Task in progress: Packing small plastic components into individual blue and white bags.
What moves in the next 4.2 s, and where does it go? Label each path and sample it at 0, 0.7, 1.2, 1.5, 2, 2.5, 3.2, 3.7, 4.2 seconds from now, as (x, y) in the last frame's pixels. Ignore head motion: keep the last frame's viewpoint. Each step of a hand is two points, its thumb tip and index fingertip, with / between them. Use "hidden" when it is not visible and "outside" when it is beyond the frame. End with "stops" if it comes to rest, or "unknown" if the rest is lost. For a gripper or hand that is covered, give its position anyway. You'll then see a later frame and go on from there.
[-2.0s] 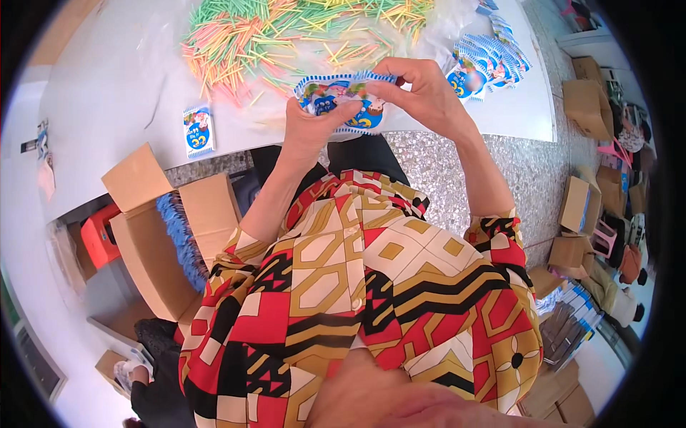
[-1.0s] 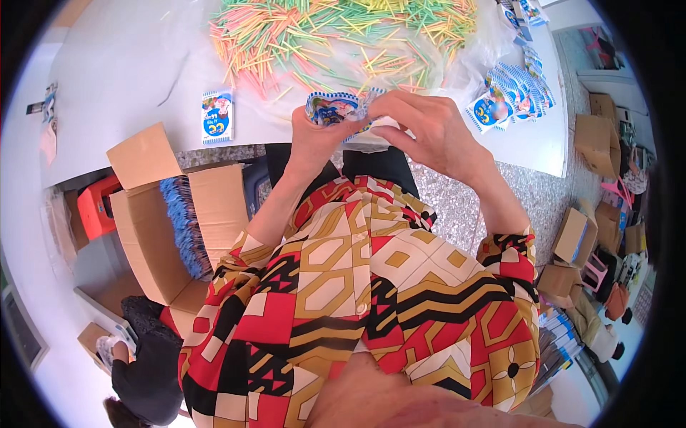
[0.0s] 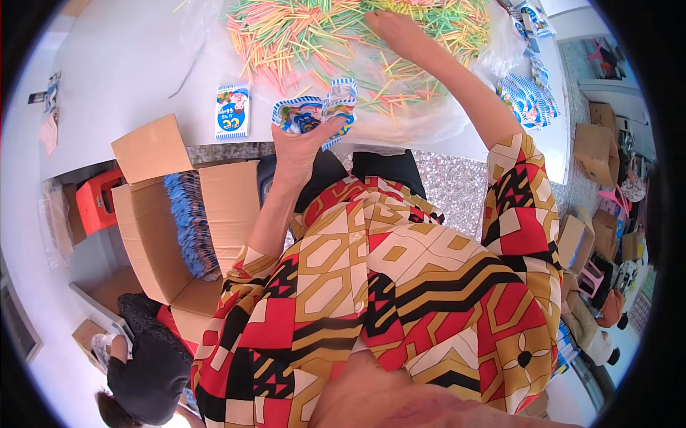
stack of blue and white bags: (299, 116) (305, 108) (323, 98) (344, 95) (343, 92) (345, 94) (351, 95) (347, 88) (361, 92)
blue and white bag: (339, 110) (352, 106) (371, 101) (387, 106) (386, 102) (389, 104) (398, 98) (393, 96) (416, 95)
bunch of mostly green plastic sticks: (370, 11) (421, 19) (443, 27) (429, 61) (439, 79) (426, 65) (420, 69) (405, 64) hidden
left hand: (341, 119)/(325, 103) (349, 116)/(335, 97) (367, 110)/(355, 88) (382, 111)/(374, 87) (385, 105)/(376, 82) (387, 106)/(377, 86) (383, 110)/(379, 96) (390, 101)/(379, 71) (394, 104)/(387, 79)
right hand: (381, 28)/(378, 25) (412, 33)/(411, 31) (428, 38)/(429, 40) (430, 60)/(426, 54) (430, 88)/(436, 82) (424, 68)/(420, 59) (420, 75)/(414, 67) (419, 61)/(401, 38) (429, 90)/(419, 77)

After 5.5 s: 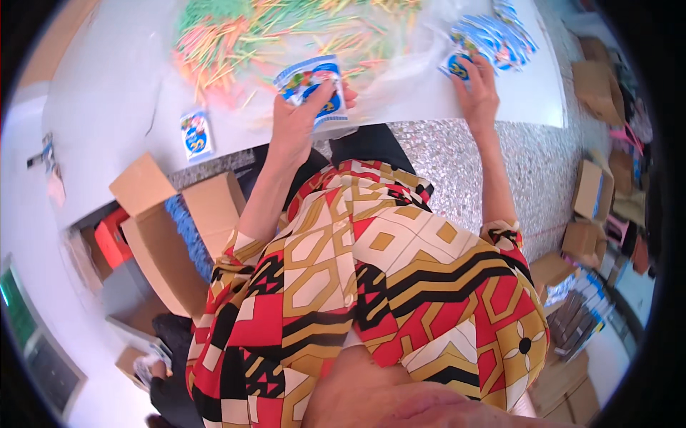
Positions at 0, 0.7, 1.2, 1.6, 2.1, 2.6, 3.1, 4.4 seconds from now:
stack of blue and white bags: (313, 91) (289, 97) (276, 101) (279, 103) (266, 107) (262, 109) (261, 111) (250, 107)
blue and white bag: (461, 61) (447, 68) stops
blue and white bag: hidden (324, 103) (313, 99) (314, 104) (303, 111) (299, 117) (299, 113) (282, 104)
left hand: (327, 83)/(335, 78) (321, 98)/(319, 85) (306, 108)/(296, 87) (310, 115)/(298, 92) (294, 111)/(288, 92) (296, 113)/(285, 96) (298, 114)/(283, 95) (282, 108)/(266, 90)
right hand: (455, 76)/(460, 61) (334, 82)/(337, 76) (318, 87)/(314, 72) (313, 90)/(310, 80) (305, 95)/(299, 85) (304, 99)/(301, 87) (299, 97)/(299, 88) outside

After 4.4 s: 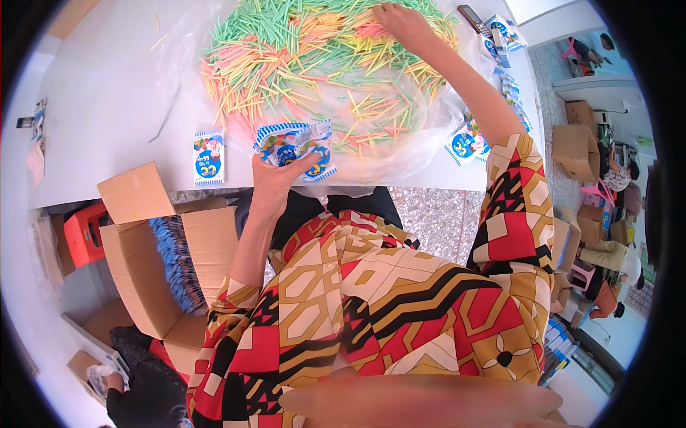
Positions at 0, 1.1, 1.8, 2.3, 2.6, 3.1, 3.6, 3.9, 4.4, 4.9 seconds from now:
stack of blue and white bags: (282, 148) (299, 142) (319, 138) (316, 141) (325, 148) (319, 145) (321, 144) (320, 144) (329, 146) (338, 146)
blue and white bag: (314, 153) (340, 158) (348, 160) (351, 166) (359, 171) (355, 175) (357, 170) (360, 170) (437, 164) (459, 147)
bunch of mostly yellow plastic sticks: (378, 13) (399, 78) (385, 109) (377, 119) (382, 123) (374, 132) (366, 150) (367, 128) hidden hidden
left hand: (314, 157)/(300, 134) (335, 158)/(323, 134) (346, 155)/(339, 137) (351, 162)/(341, 134) (359, 169)/(352, 145) (357, 169)/(350, 144) (354, 167)/(346, 139) (358, 165)/(351, 138) (346, 148)/(347, 138) (356, 146)/(357, 138)
right hand: (387, 25)/(380, 15) (388, 85)/(388, 84) (376, 112)/(376, 113) (366, 123)/(367, 116) (374, 134)/(373, 126) (367, 147)/(360, 137) (365, 163)/(338, 118) (396, 141)/(380, 120) (453, 151)/(451, 141) (475, 147)/(484, 141)

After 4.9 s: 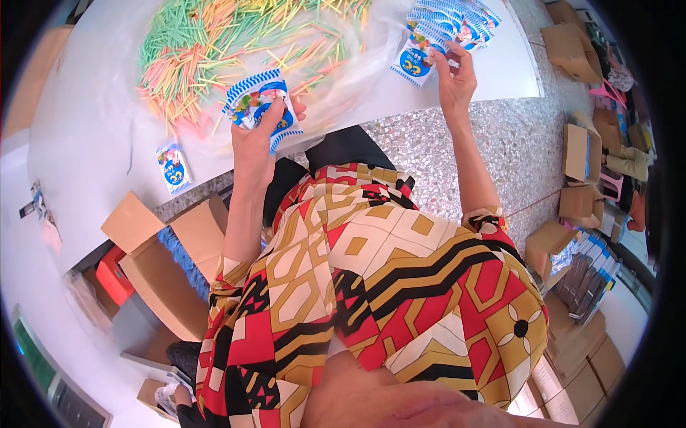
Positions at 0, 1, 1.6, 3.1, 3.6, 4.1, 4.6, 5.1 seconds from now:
stack of blue and white bags: (263, 108) (244, 121) (245, 122) (241, 137) (192, 191) (184, 204) (184, 201) (185, 184)
blue and white bag: (415, 60) (397, 67) stops
blue and white bag: hidden (277, 121) (279, 123) (265, 134) (211, 170) (202, 182) (205, 179) (208, 165)
bunch of pink plastic sticks: hidden hidden hidden hidden hidden (192, 114) (199, 103) (233, 26)
left hand: (279, 101)/(281, 93) (263, 114)/(260, 101) (266, 122)/(268, 107) (270, 136)/(260, 121) (217, 177)/(196, 165) (207, 189)/(183, 177) (210, 187)/(185, 175) (213, 171)/(188, 159)
right hand: (437, 55)/(445, 46) (273, 101)/(283, 92) (277, 100)/(277, 93) (261, 129)/(254, 125) (211, 92)/(195, 96) (208, 105)/(196, 110) (218, 93)/(209, 99) (231, 38)/(241, 37)

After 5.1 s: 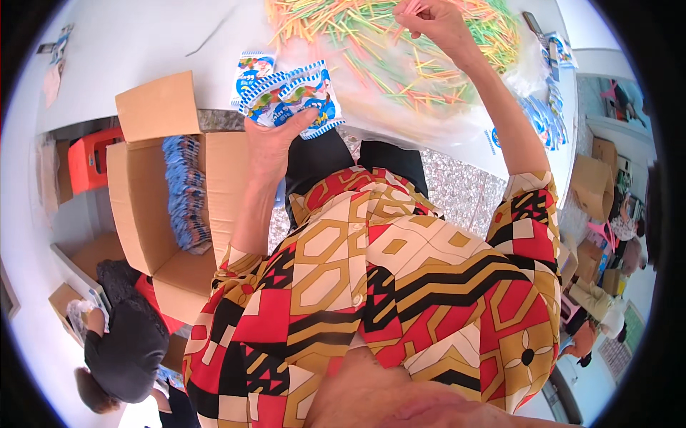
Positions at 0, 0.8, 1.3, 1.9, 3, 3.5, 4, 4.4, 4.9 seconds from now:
stack of blue and white bags: (273, 104) (348, 76) (363, 76) (383, 76) (327, 70) (342, 74) (358, 77) (364, 80) (365, 77)
blue and white bag: (312, 103) (387, 87) (404, 97) (418, 98) (370, 79) (383, 85) (395, 91) (401, 96) (404, 94)
bunch of pink plastic sticks: (411, 11) (471, 25) (472, 91) (462, 69) hidden hidden hidden hidden hidden
small bunch of green and yellow plastic sticks: hidden hidden hidden hidden (414, 61) (434, 50) (455, 56) (430, 64) (432, 55)
left hand: (314, 112)/(292, 83) (382, 94)/(374, 70) (401, 103)/(392, 77) (415, 104)/(411, 78) (364, 88)/(351, 57) (377, 93)/(370, 68) (392, 96)/(388, 72) (395, 100)/(391, 78) (398, 99)/(393, 75)
right hand: (400, 18)/(409, 24) (453, 28)/(454, 33) (448, 89)/(450, 87) (452, 66)/(441, 55) (424, 66)/(417, 55) (437, 54)/(429, 47) (470, 82)/(467, 72) (429, 77)/(421, 64) (437, 57)/(415, 57)

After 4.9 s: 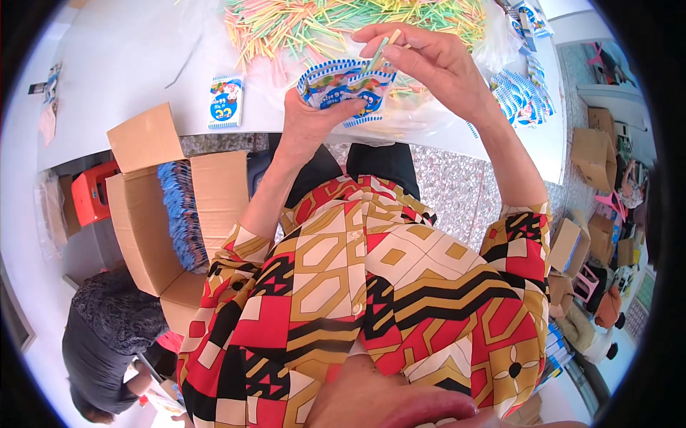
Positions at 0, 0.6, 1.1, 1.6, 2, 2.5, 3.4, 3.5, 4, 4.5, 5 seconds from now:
stack of blue and white bags: (326, 86) (334, 84) (343, 87) (360, 97) (360, 98) (366, 100) (367, 107) (367, 109) (360, 97) (358, 97) (335, 95)
blue and white bag: (368, 96) (376, 98) (397, 105) (402, 116) (401, 113) (415, 117) (480, 120) (480, 122) (496, 108) stops
single yellow plastic stick: hidden hidden hidden (412, 80) (428, 79) hidden hidden hidden hidden hidden hidden
left hand: (362, 102)/(355, 78) (367, 104)/(359, 81) (375, 111)/(369, 83) (387, 119)/(385, 99) (385, 118)/(384, 100) (390, 122)/(387, 100) (381, 107)/(380, 96) (379, 108)/(379, 98) (380, 105)/(375, 85) (387, 113)/(381, 93) (366, 108)/(362, 89)
right hand: (387, 52)/(366, 57) (377, 68)/(353, 46) (417, 62)/(403, 32) (425, 79)/(420, 65) (449, 86)/(451, 77) (422, 118)/(417, 107) (468, 130)/(485, 120) (460, 131)/(471, 118) (481, 115)/(490, 103) (391, 100)/(392, 92) (386, 93)/(384, 85)

